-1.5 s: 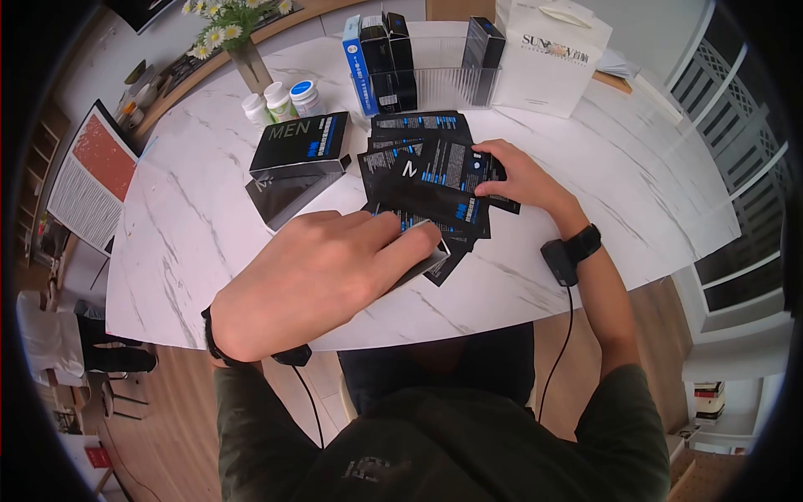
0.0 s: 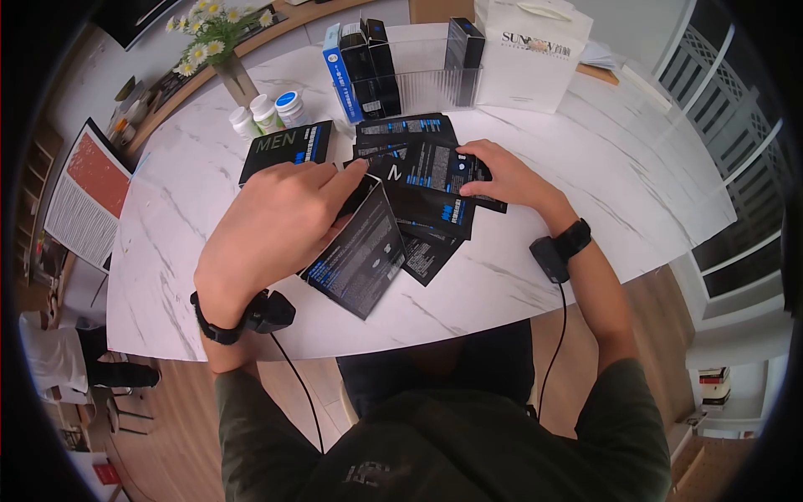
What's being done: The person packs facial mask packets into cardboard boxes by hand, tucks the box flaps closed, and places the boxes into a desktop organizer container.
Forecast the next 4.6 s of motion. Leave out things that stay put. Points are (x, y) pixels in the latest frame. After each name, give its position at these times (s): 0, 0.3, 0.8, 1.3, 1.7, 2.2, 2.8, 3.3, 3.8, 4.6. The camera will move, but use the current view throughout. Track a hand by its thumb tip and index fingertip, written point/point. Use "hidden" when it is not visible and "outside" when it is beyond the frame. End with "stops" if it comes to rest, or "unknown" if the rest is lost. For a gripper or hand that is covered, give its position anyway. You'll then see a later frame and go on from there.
black cardboard facial mask box: (356, 251) (359, 254) (336, 231) (331, 240) (362, 247) (374, 282) (355, 268) (316, 233) (315, 240) (319, 228)
bunch of black mask packets with blue and white text: (444, 169) (444, 169) (444, 169) (444, 169) (444, 169) (444, 169) (445, 169) (446, 169) (450, 171) (424, 70)
left hand: (337, 215)/(355, 167) (331, 216)/(350, 167) (312, 201)/(346, 145) (323, 210)/(331, 138) (359, 231)/(390, 150) (351, 237)/(397, 166) (333, 216)/(381, 150) (307, 190)/(346, 150) (317, 194)/(358, 166) (326, 179)/(353, 160)

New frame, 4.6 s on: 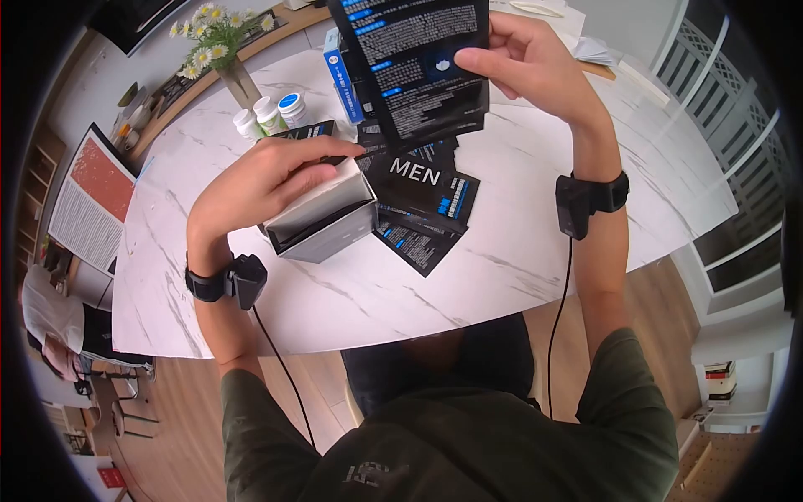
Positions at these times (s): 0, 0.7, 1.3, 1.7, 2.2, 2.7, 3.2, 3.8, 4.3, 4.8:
black cardboard facial mask box: (322, 218) hidden hidden (330, 230) (328, 239) (314, 212) (300, 213) (295, 210) (312, 218) (340, 212)
bunch of black mask packets with blue and white text: (420, 65) (291, 133) (288, 138) (285, 130) (270, 175) (307, 202) hidden hidden hidden hidden
bunch of black MEN mask packets: (424, 184) (424, 184) (424, 184) (424, 184) (424, 184) (424, 184) (424, 184) (420, 177) (422, 159) (420, 145)
loose pile of black mask packets: (420, 242) (420, 242) (420, 242) (420, 242) (420, 242) (420, 242) (422, 245) (416, 241) (416, 189) (445, 178)
right hand: (464, 58)/(451, 42) (363, 151)/(381, 144) (349, 144)/(364, 146) (348, 143)/(369, 141) (335, 172)/(352, 164) (358, 157)/(350, 131) (395, 238)/(379, 179) (411, 244)/(368, 198) (435, 200)/(398, 157) (445, 190)/(435, 122)

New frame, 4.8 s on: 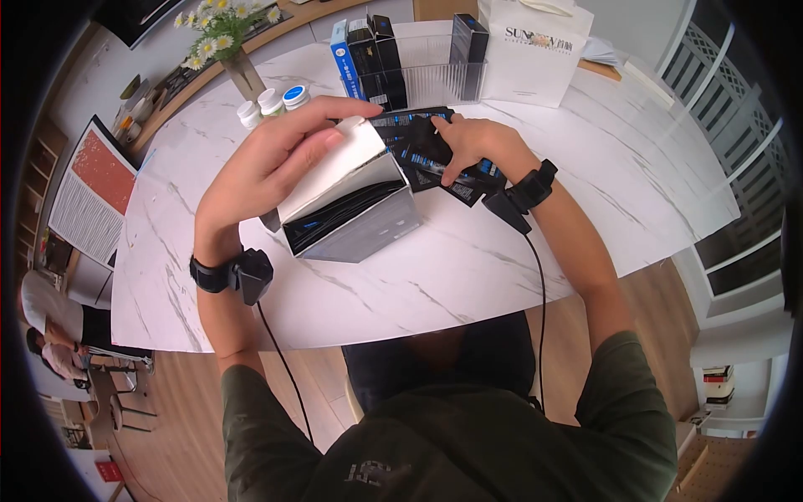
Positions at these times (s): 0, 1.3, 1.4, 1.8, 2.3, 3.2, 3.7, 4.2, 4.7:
black cardboard facial mask box: (349, 206) (391, 215) (394, 217) (399, 227) (401, 231) (402, 237) stops
bunch of black MEN mask packets: (429, 141) (447, 62) (461, 59) (425, 82) (409, 101) (374, 124) (361, 114) (389, 101) (346, 152)
loose pile of black mask packets: (452, 174) (466, 164) (466, 164) (466, 164) (466, 164) (466, 164) (466, 164) (466, 164) hidden
left hand: (336, 134)/(369, 115) (374, 171)/(411, 157) (382, 176)/(412, 163) (380, 191)/(388, 188) (380, 197)/(387, 195) (359, 205)/(368, 171) (345, 203)/(360, 173) (367, 193)/(385, 176) (351, 189)/(362, 151)
right hand: (451, 186)/(442, 118) (452, 43)/(457, 29) (471, 7)/(466, 3) (462, 36)/(460, 13) (433, 74)/(431, 47) (393, 153)/(397, 92) (384, 132)/(398, 80) (424, 59)/(424, 46) (358, 164)/(376, 117)

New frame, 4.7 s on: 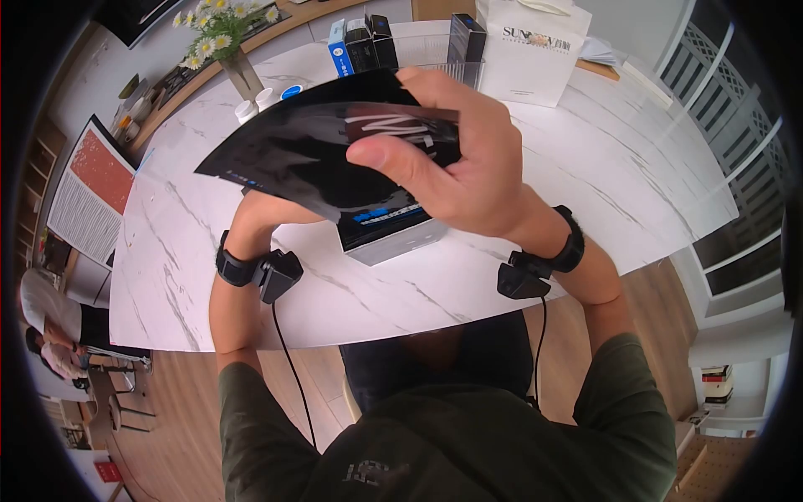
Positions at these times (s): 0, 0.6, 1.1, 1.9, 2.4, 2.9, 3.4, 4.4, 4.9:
black cardboard facial mask box: (393, 238) (391, 231) (385, 228) (379, 217) (386, 216) stops
bunch of black MEN mask packets: (339, 151) (367, 169) (374, 187) hidden hidden hidden hidden hidden hidden
left hand: (348, 188)/(358, 150) (337, 187)/(352, 143) (356, 164)/(366, 148) (346, 153)/(384, 127) (358, 158)/(386, 132) (354, 154)/(380, 130) (360, 176)/(380, 127) (367, 184)/(387, 128) (369, 195)/(379, 145)
right hand: (353, 163)/(371, 116) (369, 130)/(373, 88) (368, 206)/(324, 140) (420, 234)/(392, 190) (399, 176)/(407, 170) (398, 180)/(407, 173) (402, 183)/(413, 172) (418, 166)/(428, 167) (417, 174)/(428, 172)

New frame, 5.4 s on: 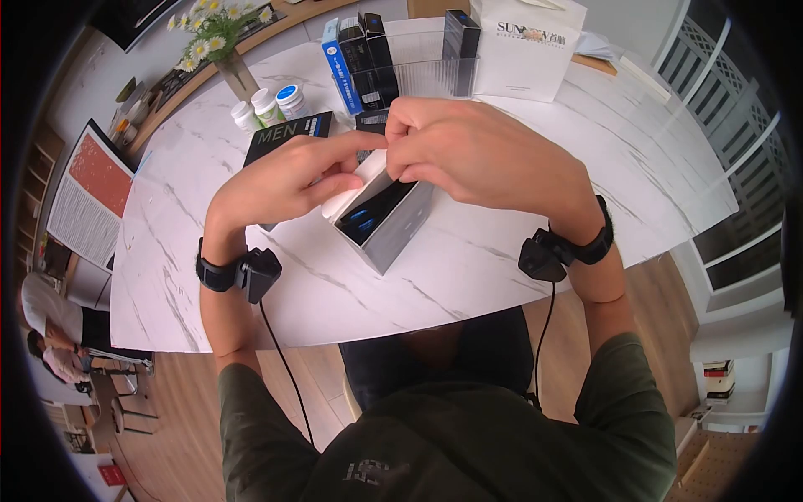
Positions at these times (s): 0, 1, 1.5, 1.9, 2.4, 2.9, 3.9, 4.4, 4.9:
left hand: (356, 184)/(381, 147) (356, 175)/(374, 126) (356, 177)/(378, 119) (351, 193)/(380, 121) (348, 189)/(380, 117) (358, 180)/(377, 117) (356, 190)/(369, 120) (355, 172)/(381, 129) (369, 208)/(383, 142)
right hand: (417, 172)/(421, 171) (414, 160)/(405, 163) (426, 159)/(408, 165) (420, 160)/(422, 164) (415, 162)/(419, 162) (418, 162)/(421, 160) (412, 153)/(406, 112) (408, 162)/(410, 128) (414, 165)/(418, 133)

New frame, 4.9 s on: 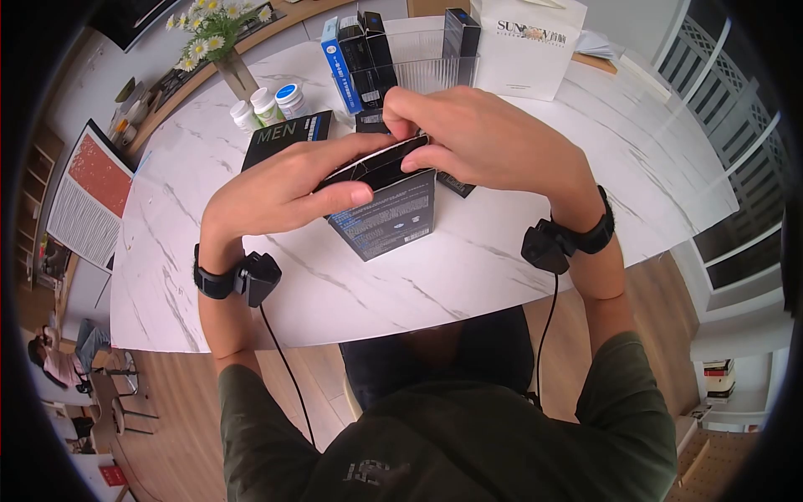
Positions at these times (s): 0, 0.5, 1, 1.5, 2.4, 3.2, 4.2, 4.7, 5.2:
left hand: (368, 207)/(383, 141) (374, 206)/(385, 148) (374, 189)/(384, 149) (367, 174)/(386, 155) (377, 208)/(377, 144) (360, 215)/(372, 133) (346, 212)/(318, 164) (353, 220)/(320, 183) (349, 218)/(341, 193)
right hand: (414, 163)/(419, 131) (413, 169)/(420, 147) (411, 168)/(423, 149) (409, 170)/(424, 151) (409, 185)/(412, 151) (411, 185)/(398, 152) (406, 144)/(404, 144) (399, 167)/(398, 153) (394, 156)/(397, 155)

